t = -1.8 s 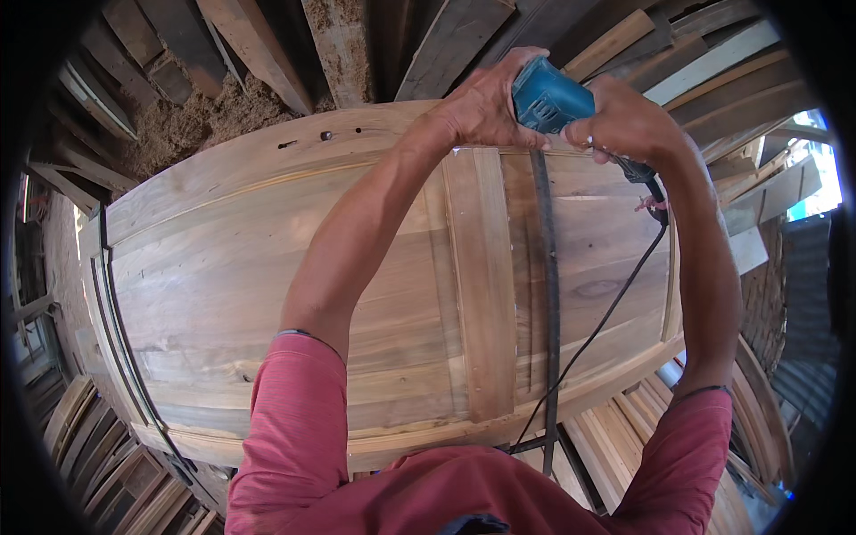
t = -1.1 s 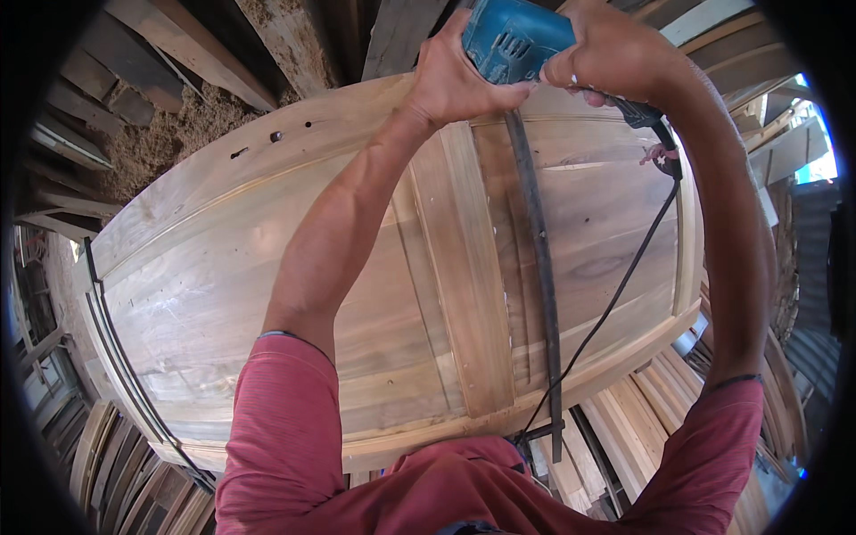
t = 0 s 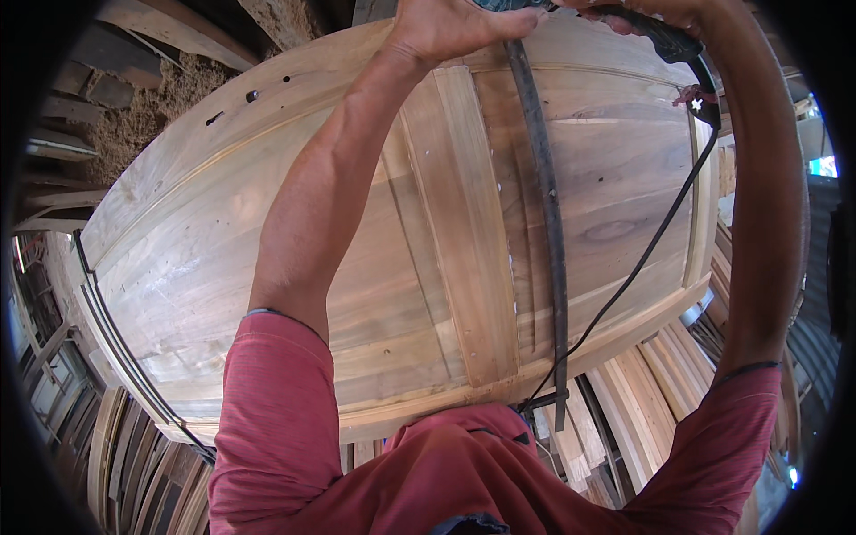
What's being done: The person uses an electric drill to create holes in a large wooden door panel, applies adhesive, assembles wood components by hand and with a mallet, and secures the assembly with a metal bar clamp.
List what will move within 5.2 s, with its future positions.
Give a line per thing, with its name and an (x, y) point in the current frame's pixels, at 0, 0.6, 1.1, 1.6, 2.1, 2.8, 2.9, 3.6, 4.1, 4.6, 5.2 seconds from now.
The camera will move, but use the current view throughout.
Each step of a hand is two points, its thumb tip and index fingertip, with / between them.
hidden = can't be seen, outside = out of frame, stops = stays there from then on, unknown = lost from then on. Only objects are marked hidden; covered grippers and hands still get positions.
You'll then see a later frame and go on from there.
teal corded electric drill: (519, 4) (666, 38) (660, 45) (663, 43) (662, 48) (653, 53) (655, 53) (495, 10) (489, 6) outside outside
left hand: (541, 16)/outside (547, 17)/outside (545, 19)/outside (541, 17)/outside (543, 19)/outside (537, 30)/outside (536, 29)/outside (538, 35)/outside (509, 47)/outside outside (502, 12)/outside
right hand: (561, 1)/(596, 11) (574, 5)/(607, 14) (566, 3)/(597, 13) (564, 11)/(592, 19) (562, 11)/(594, 22) (552, 16)/(582, 23) (553, 13)/(584, 22) (571, 26)/(597, 31) (540, 38)/(555, 26) outside outside

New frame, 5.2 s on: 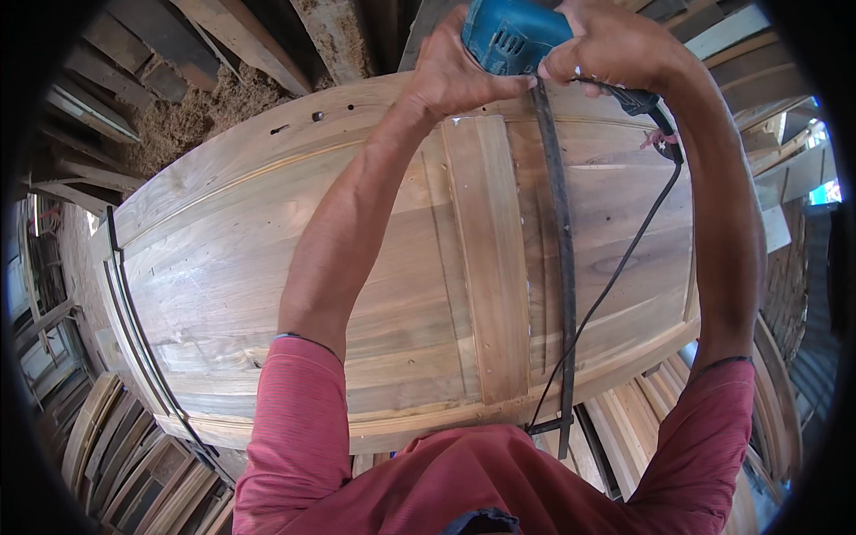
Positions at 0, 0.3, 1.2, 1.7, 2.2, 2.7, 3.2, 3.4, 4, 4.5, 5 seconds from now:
teal corded electric drill: (522, 35) (523, 39) (500, 75) (488, 81) (631, 89) (634, 89) (630, 85) (624, 87) (620, 87) (612, 86) (598, 93)
left hand: (536, 80)/(524, 40) (538, 87)/(521, 35) (527, 87)/(510, 28) (524, 89)/(462, 10) (537, 74)/(507, 11) (540, 74)/(505, 8) (535, 71)/(497, 7) (534, 75)/(498, 10) (530, 76)/(493, 13) (525, 80)/(488, 19) (518, 94)/(477, 28)
right hand: (552, 71)/(573, 70) (551, 74)/(572, 71) (553, 84)/(573, 76) (543, 88)/(565, 79) (548, 72)/(575, 68) (544, 66)/(563, 68) (540, 65)/(562, 66) (535, 70)/(560, 68) (531, 73)/(555, 73) (524, 71)/(549, 69) (525, 83)/(544, 77)

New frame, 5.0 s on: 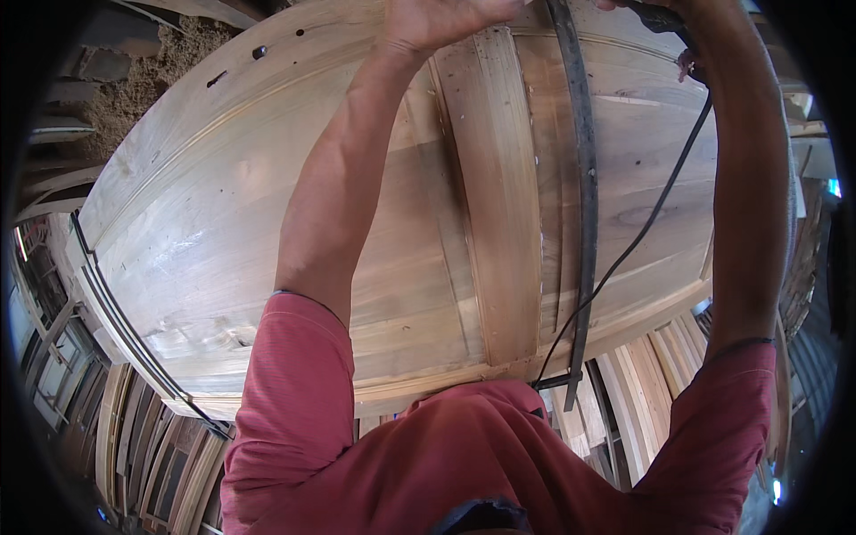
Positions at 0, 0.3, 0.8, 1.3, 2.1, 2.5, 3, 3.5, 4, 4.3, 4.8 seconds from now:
teal corded electric drill: (655, 16) outside (613, 278) (445, 425) (290, 480) (262, 469) (249, 457) (216, 461) (204, 462) (195, 455) (184, 442)
left hand: (534, 3)/outside outside (555, 276)/(568, 235) (430, 419)/(416, 420) (343, 431)/(325, 422) (370, 420)/(373, 416) (369, 409)/(372, 402) (320, 459)/(321, 450) outside outside (223, 449)/(219, 439)
right hand: outside outside (604, 346)/(611, 308) (462, 442)/(455, 429) (324, 489)/(315, 474) (290, 481)/(281, 466) (277, 467)/(267, 453) (241, 469)/(230, 457) (225, 467)/(220, 459) (214, 460)/(211, 454) (205, 454)/(203, 447)

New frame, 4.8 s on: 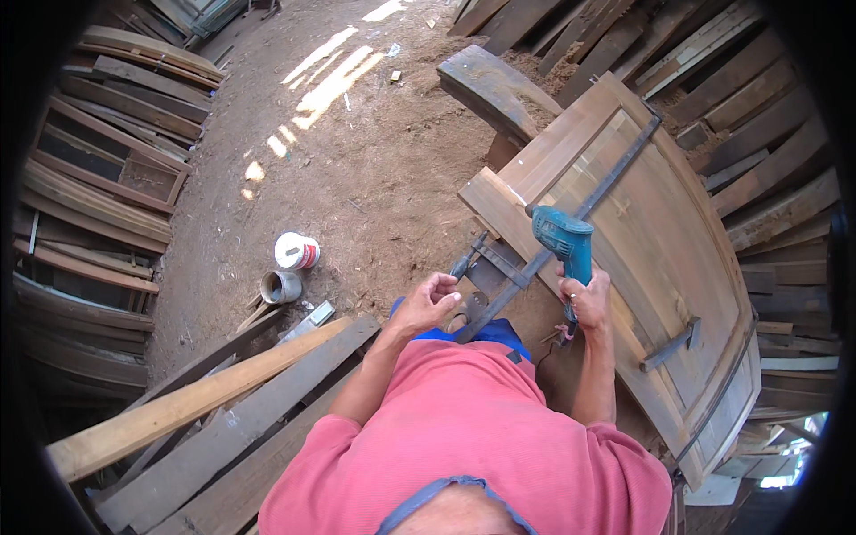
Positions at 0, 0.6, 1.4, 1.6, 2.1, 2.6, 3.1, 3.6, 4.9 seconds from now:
teal corded electric drill: (564, 238) (550, 248) (574, 215) (571, 213) (560, 211) (555, 211) (545, 208) (539, 219) (541, 214)
left hand: (457, 296)/(454, 282) (498, 274)/(508, 246) (563, 231)/(580, 195) (560, 224)/(578, 193) (554, 213)/(573, 182) (545, 213)/(570, 183) (550, 204)/(560, 182) (535, 221)/(550, 194) (537, 210)/(557, 185)
right hand: (564, 281)/(562, 273) (538, 289)/(538, 288) (565, 239)/(574, 248) (573, 234)/(583, 240) (566, 231)/(576, 231) (559, 233)/(574, 226) (547, 234)/(565, 227) (546, 243)/(560, 234) (546, 242)/(557, 230)

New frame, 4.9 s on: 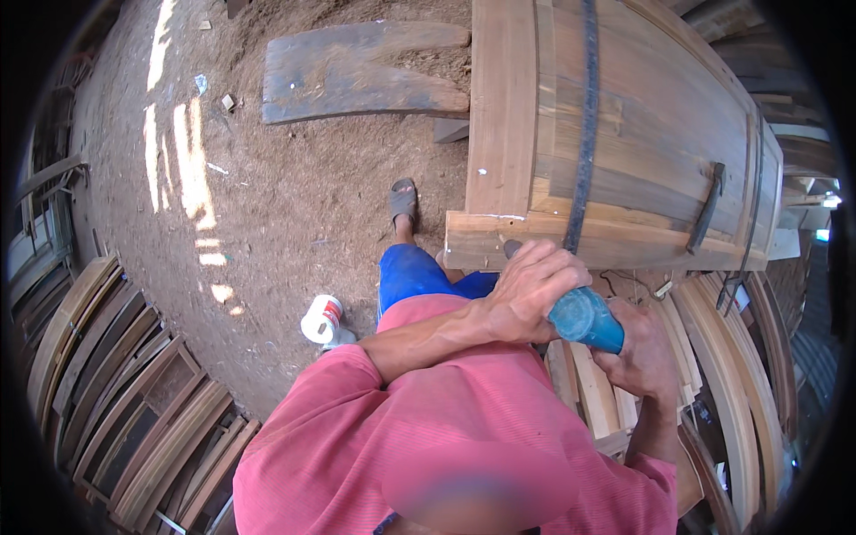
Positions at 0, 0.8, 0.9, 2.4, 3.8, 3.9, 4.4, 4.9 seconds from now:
teal corded electric drill: (580, 317) (558, 327) (558, 326) (556, 304) (536, 275) (509, 257) (476, 205) (378, 84)
left hand: (574, 313)/(590, 283) (558, 327)/(571, 284) (558, 325)/(571, 283) (556, 299)/(569, 258) (514, 282)/(560, 258) (490, 277)/(530, 233) (328, 228)/(324, 223) (131, 133)/(124, 121)
right hand: (598, 347)/(603, 318) (573, 359)/(591, 333) (573, 359)/(590, 332) (575, 342)/(590, 311) (522, 307)/(534, 291) (498, 293)/(507, 281) (466, 269)/(473, 254) (348, 152)/(361, 142)

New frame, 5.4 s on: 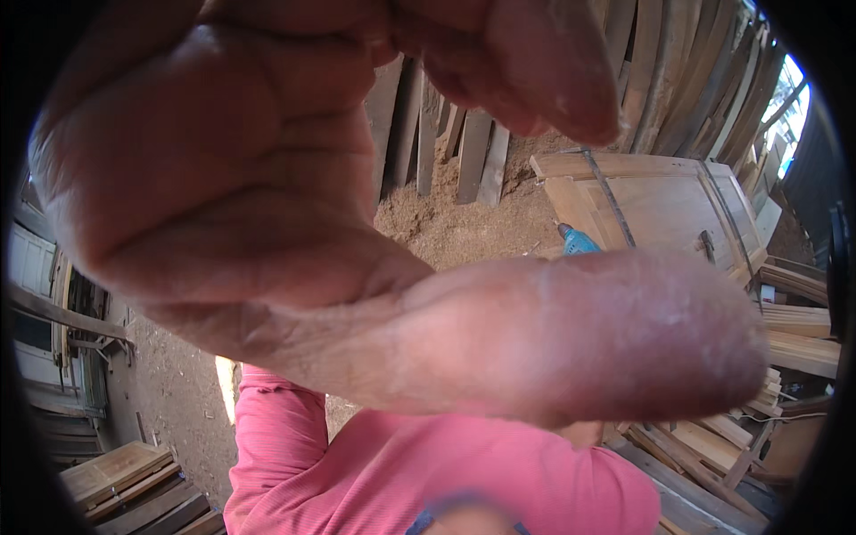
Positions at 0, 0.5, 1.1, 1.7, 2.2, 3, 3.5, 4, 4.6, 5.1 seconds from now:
teal corded electric drill: (578, 242) (595, 228) (597, 240) (597, 212) (582, 186) (583, 169) (583, 172) (585, 167) stops
left hand: (560, 210)/outside (531, 13)/outside (534, 222)/(542, 196) (555, 214)/(562, 196) (570, 166)/(580, 189) (583, 157)/(584, 171) (581, 165)/(585, 177) (579, 162)/(586, 170) stops
right hand: (578, 303)/(581, 298) (584, 268)/(586, 269) (579, 257)/(586, 258) (583, 222)/(588, 224) (578, 195)/(584, 200) (588, 176)/(593, 180) (594, 175)/(599, 178) (603, 173)/(606, 174) (608, 169)/(611, 170) (611, 166)/(613, 171)

